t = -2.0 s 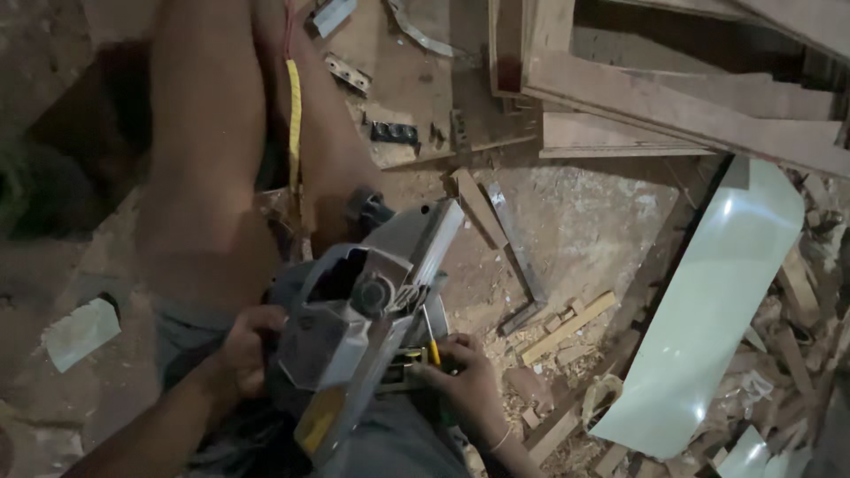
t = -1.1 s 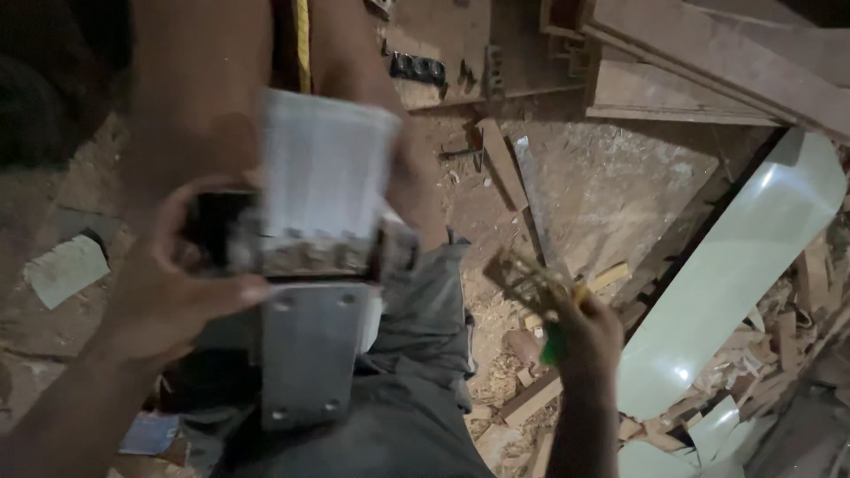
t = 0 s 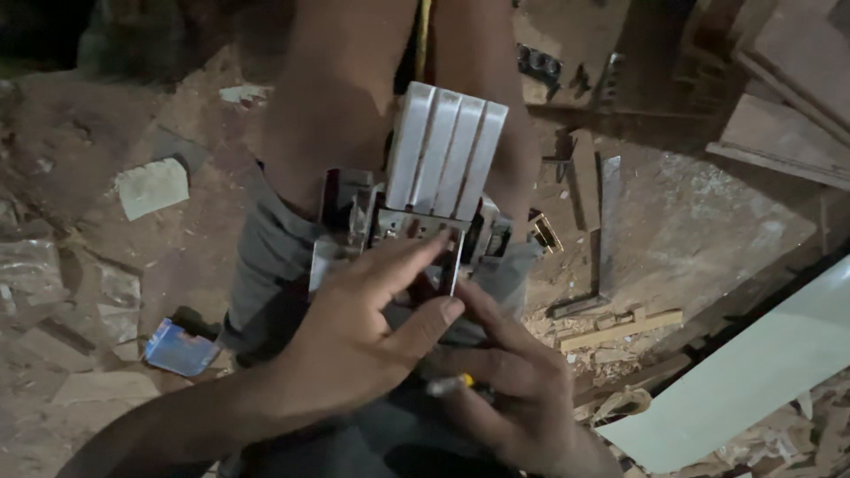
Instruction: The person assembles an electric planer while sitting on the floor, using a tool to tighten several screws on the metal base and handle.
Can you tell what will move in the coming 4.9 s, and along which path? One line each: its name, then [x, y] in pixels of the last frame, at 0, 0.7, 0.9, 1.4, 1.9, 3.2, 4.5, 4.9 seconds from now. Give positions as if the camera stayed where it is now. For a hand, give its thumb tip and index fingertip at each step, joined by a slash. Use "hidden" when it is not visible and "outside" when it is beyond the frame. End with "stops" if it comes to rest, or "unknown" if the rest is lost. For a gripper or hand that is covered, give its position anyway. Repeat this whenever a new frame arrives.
electric planer: [418, 232] [418, 232] [418, 232] [418, 232] [418, 232] [401, 258] [395, 258] [395, 246]
green and yellow screwdriver: [462, 382] [383, 300] [356, 304] [369, 297] [403, 254] [447, 254] hidden hidden
planer blade with brass plate: [453, 266] [329, 263] [330, 259] [346, 257] [372, 227] [392, 245] [408, 254] [406, 244]
left hand: [455, 304]/[447, 223] [251, 234]/[236, 212] [246, 229]/[228, 215] [265, 248]/[259, 234] [317, 214]/[308, 203] [377, 230]/[350, 141] [386, 262]/[385, 255] [391, 256]/[392, 245]
right hand: [449, 374]/[441, 346] [322, 258]/[335, 260] [326, 257]/[343, 258] [353, 247]/[359, 247] [384, 226]/[390, 209] [418, 233]/[445, 219] [437, 258]/[444, 262] [449, 246]/[454, 248]

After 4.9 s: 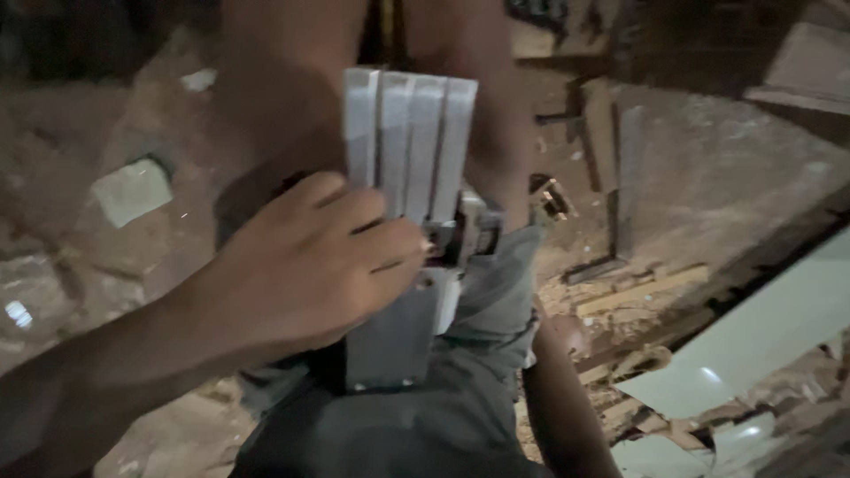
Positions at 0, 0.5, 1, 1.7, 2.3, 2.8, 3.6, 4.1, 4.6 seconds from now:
electric planer: [405, 239] [410, 227] [387, 231] [387, 231] [387, 231] [387, 231] [387, 231] [387, 231] [390, 223]
planer blade with brass plate: [418, 245] [413, 230] [390, 236] [390, 236] [390, 236] hidden hidden hidden hidden
black three-hole clamp plate: [537, 11] [537, 11] [537, 11] [532, 5] [554, 188] [409, 238] [356, 224] [356, 224] [364, 220]
left hand: [399, 276]/[399, 261] [402, 276]/[434, 243] [202, 214]/[179, 190] [190, 190]/[177, 176] [354, 308]/[330, 266] [316, 258]/[302, 246] [313, 245]/[296, 238] [379, 342]/[366, 305] [323, 248]/[316, 222]
right hand: [466, 229]/[473, 231] [605, 3]/outside outside outside [619, 252]/[633, 233] [436, 246]/[451, 245] [436, 264]/[433, 249] [423, 325]/[416, 318] [480, 277]/[481, 246]

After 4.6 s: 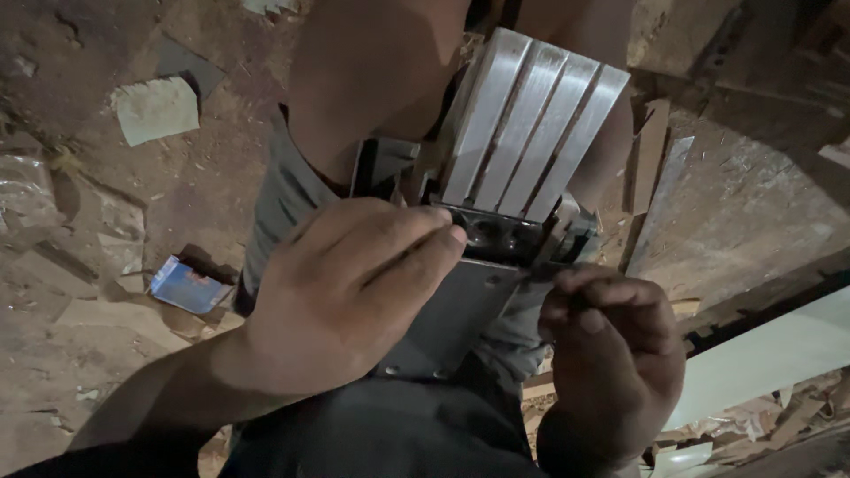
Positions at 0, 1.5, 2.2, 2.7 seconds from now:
black three-hole clamp plate: [489, 234] [487, 230] [475, 230] [465, 235]
small dark bolt: [542, 274] [517, 239] [505, 239] [505, 239]
left hand: [448, 261]/[454, 232] [451, 252]/[461, 215] [453, 246]/[458, 215] [427, 247]/[422, 225]
right hand: [591, 318]/[604, 286] [535, 253]/[542, 234] [558, 276]/[568, 259] [508, 261]/[524, 267]

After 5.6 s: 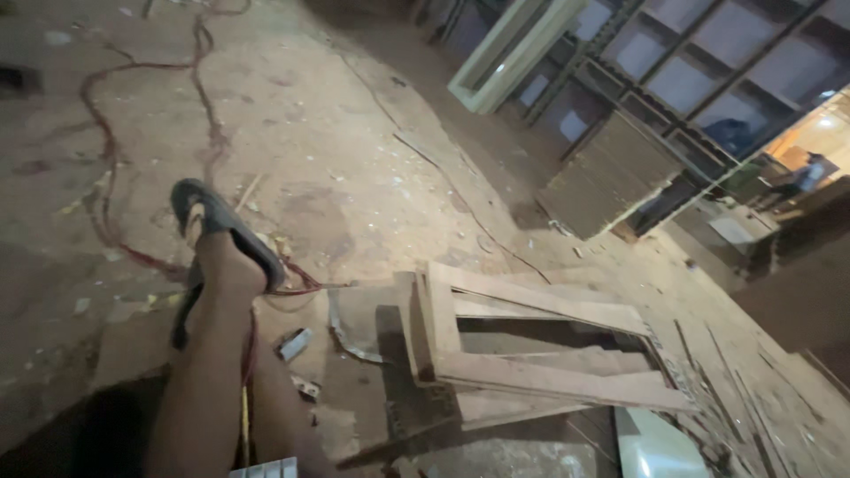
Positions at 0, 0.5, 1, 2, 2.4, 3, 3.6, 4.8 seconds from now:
electric planer: [266, 471] outside outside outside outside outside outside outside
left hand: [259, 263]/[249, 233] outside/[286, 432] outside outside outside outside outside outside

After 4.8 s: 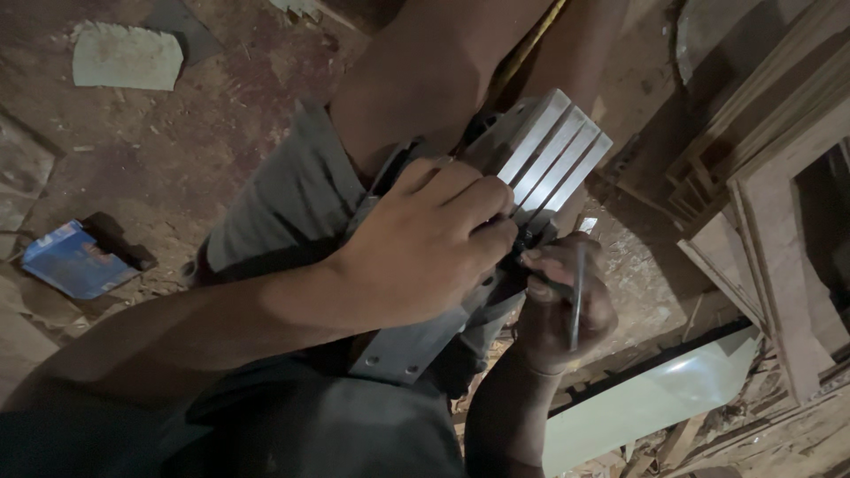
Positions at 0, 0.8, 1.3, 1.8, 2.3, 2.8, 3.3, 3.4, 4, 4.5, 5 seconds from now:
electric planer: [491, 239] [490, 240] [491, 237] [488, 240] [491, 239] [491, 241] [490, 240] [489, 242] [485, 234] [469, 228] [465, 232]
T-handle socket wrench: [568, 289] [549, 302] [551, 308] [537, 286] [547, 299] [544, 292] [549, 306] [544, 297] [556, 293] [542, 293] [530, 292]
left hand: [494, 254]/[499, 236] [492, 272]/[495, 241] [487, 270]/[494, 239] [487, 263]/[494, 238] [491, 255]/[493, 242] [487, 265]/[492, 242] [485, 259]/[491, 239] [487, 258]/[492, 240] [530, 325]/[559, 266] [534, 268]/[616, 276] [529, 296]/[652, 213]
right hand: [535, 280]/[547, 268] [513, 278]/[538, 273] [506, 277]/[521, 255] [500, 263]/[524, 255] [503, 275]/[538, 255] [504, 278]/[523, 254] [503, 274]/[520, 249] [497, 261]/[514, 254] [583, 292]/[551, 249] [506, 268]/[550, 223] [507, 252]/[531, 234]

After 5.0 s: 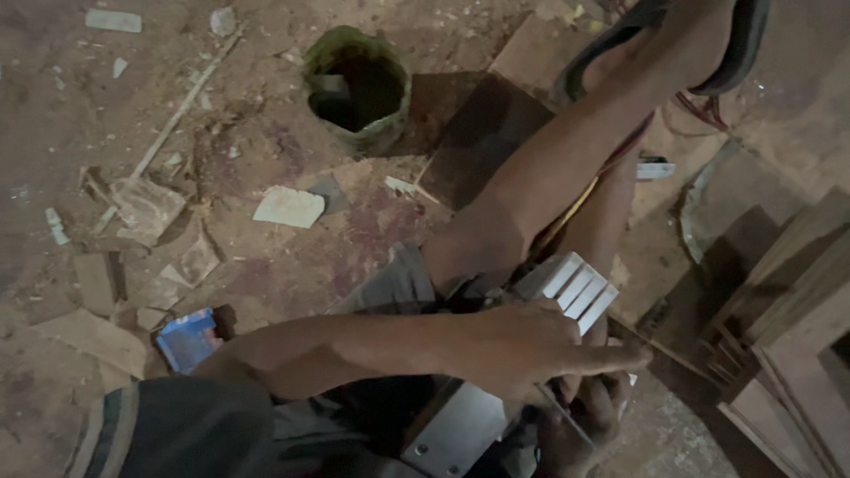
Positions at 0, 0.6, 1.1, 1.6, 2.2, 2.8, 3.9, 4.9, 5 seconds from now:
electric planer: [511, 352] [515, 357] [493, 330] [509, 370] [489, 343] [469, 337] [461, 336] stops
black three-hole clamp plate: hidden hidden hidden hidden [501, 343] [483, 335] [478, 331] hidden hidden
T-handle socket wrench: [564, 412] hidden hidden hidden hidden [514, 333] [518, 335] [490, 331] [494, 333]
left hand: [565, 419]/[652, 348] [538, 387]/[640, 338] [484, 369]/[540, 314] [515, 395]/[581, 340] [469, 333]/[481, 287] [461, 329]/[474, 281] [452, 329]/[468, 279] [472, 345]/[508, 296] [464, 351]/[511, 295]
right hand: [547, 383]/[568, 371] [565, 466]/[542, 419] [558, 418]/[586, 360] [545, 425]/[546, 418] [516, 402]/[521, 377] [480, 400]/[468, 361] [477, 386]/[474, 355] [503, 383]/[492, 350] [488, 387]/[483, 350]

